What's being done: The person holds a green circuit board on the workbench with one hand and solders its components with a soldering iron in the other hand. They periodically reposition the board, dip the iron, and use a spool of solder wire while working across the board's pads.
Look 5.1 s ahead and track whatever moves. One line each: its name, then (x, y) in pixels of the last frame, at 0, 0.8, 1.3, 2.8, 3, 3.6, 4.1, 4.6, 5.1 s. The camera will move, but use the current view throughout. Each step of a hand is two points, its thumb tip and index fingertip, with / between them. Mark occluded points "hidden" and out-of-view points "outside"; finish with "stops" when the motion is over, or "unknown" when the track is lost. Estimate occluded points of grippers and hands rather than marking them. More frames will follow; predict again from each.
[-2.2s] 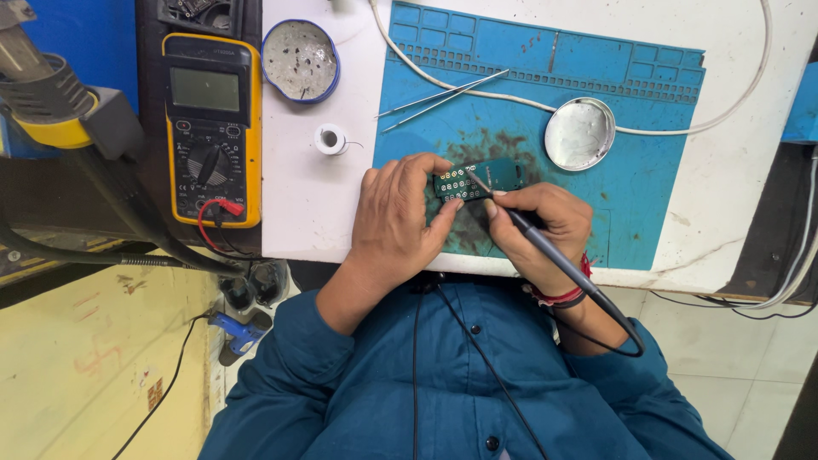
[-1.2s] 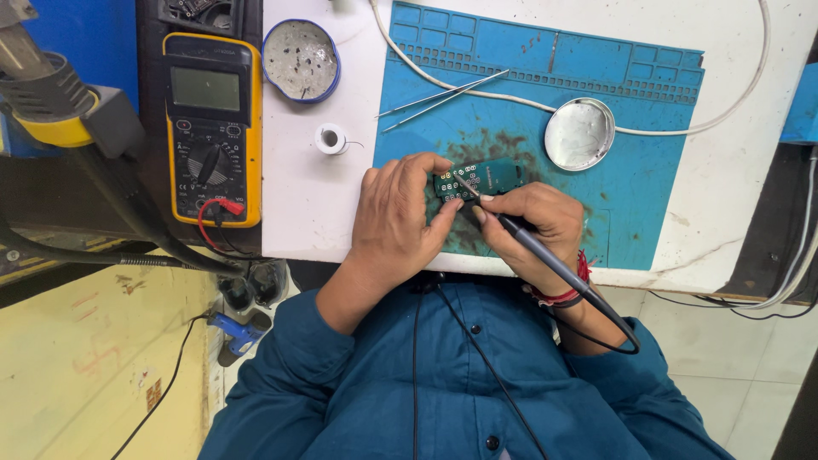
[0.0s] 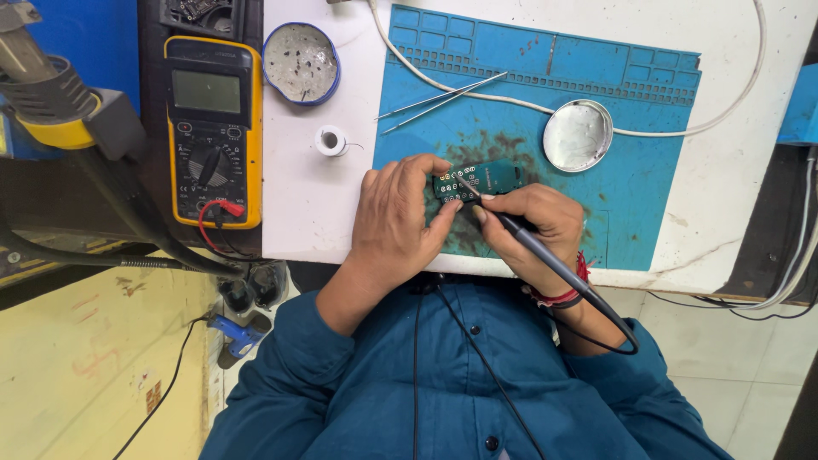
green circuit board: (474, 180) (475, 180) (475, 180) (476, 176) (476, 176) (478, 176) (479, 172) (459, 175) (453, 171)
grey soldering iron: (528, 243) (535, 241) (539, 240) (525, 242) (525, 242) (527, 240) (577, 227) (614, 217) (561, 234)
left hand: (456, 207)/(440, 168) (455, 207)/(438, 167) (455, 207)/(439, 166) (457, 204)/(436, 157) (457, 204)/(436, 157) (458, 204)/(437, 157) (453, 194)/(455, 166) (450, 189)/(457, 150) (455, 197)/(458, 146)
right hand: (482, 215)/(488, 200) (488, 208)/(493, 197) (497, 203)/(505, 198) (476, 213)/(481, 197) (476, 213)/(482, 199) (478, 211)/(483, 197) (557, 188)/(574, 169) (598, 171)/(614, 158) (524, 199)/(532, 190)

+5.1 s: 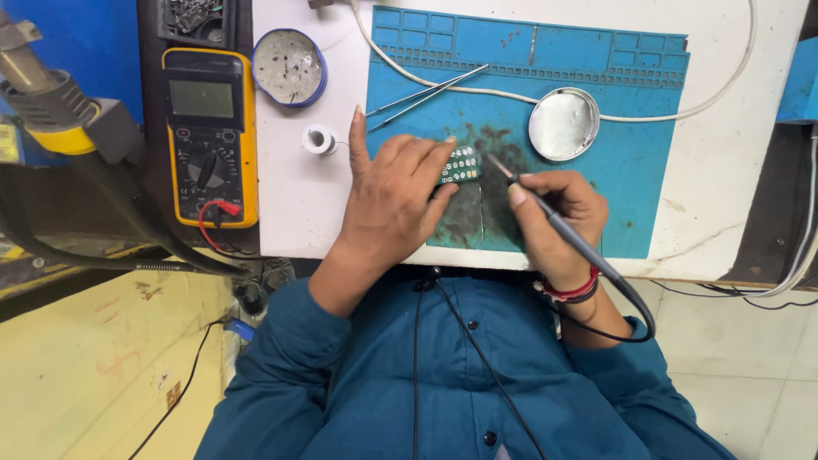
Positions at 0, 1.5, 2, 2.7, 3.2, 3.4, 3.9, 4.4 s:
grey soldering iron: (559, 225) (546, 241) stops
left hand: (451, 192)/(451, 141) (448, 191)/(437, 157) stops
right hand: (520, 191)/(528, 182) (499, 207)/(508, 202) stops

